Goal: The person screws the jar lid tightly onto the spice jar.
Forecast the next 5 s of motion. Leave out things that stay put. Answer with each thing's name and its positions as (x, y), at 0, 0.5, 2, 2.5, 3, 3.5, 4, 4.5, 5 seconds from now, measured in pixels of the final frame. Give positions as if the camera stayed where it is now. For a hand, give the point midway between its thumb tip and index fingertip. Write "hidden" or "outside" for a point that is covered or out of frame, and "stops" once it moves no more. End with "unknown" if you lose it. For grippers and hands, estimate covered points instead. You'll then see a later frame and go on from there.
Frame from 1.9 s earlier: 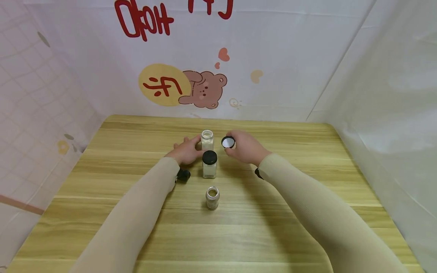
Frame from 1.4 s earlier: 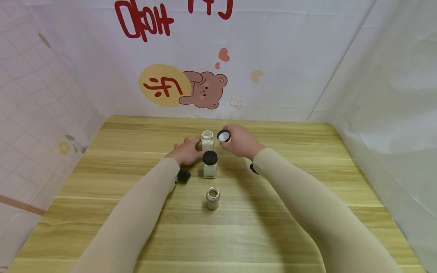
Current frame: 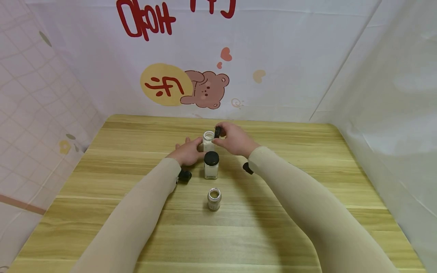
black jar lid: (218, 132) (211, 134) (209, 136) stops

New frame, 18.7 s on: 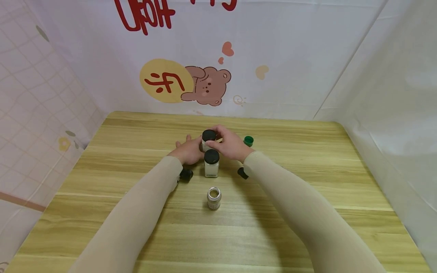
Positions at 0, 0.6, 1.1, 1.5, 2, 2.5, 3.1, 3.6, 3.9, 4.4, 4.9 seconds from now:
green jar lid: (249, 140) (249, 140) (249, 140) (249, 140) (249, 140) (249, 140) (248, 140) (248, 141) (249, 143) (250, 150) (252, 155)
right hand: (207, 137) (206, 137) (206, 137) (206, 138) (206, 138) (216, 136) (244, 137) (249, 142) (251, 146) (253, 154) (253, 158)

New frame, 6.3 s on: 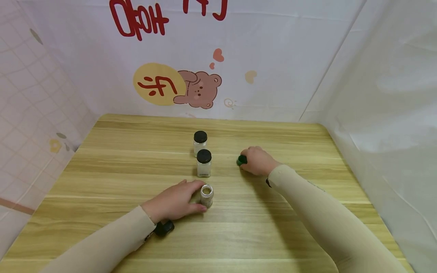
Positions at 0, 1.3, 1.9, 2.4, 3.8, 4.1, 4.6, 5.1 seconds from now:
green jar lid: (242, 160) (239, 160) (238, 160) (235, 162) (217, 180) stops
right hand: (242, 162) (239, 162) (237, 163) (235, 166) (218, 184) stops

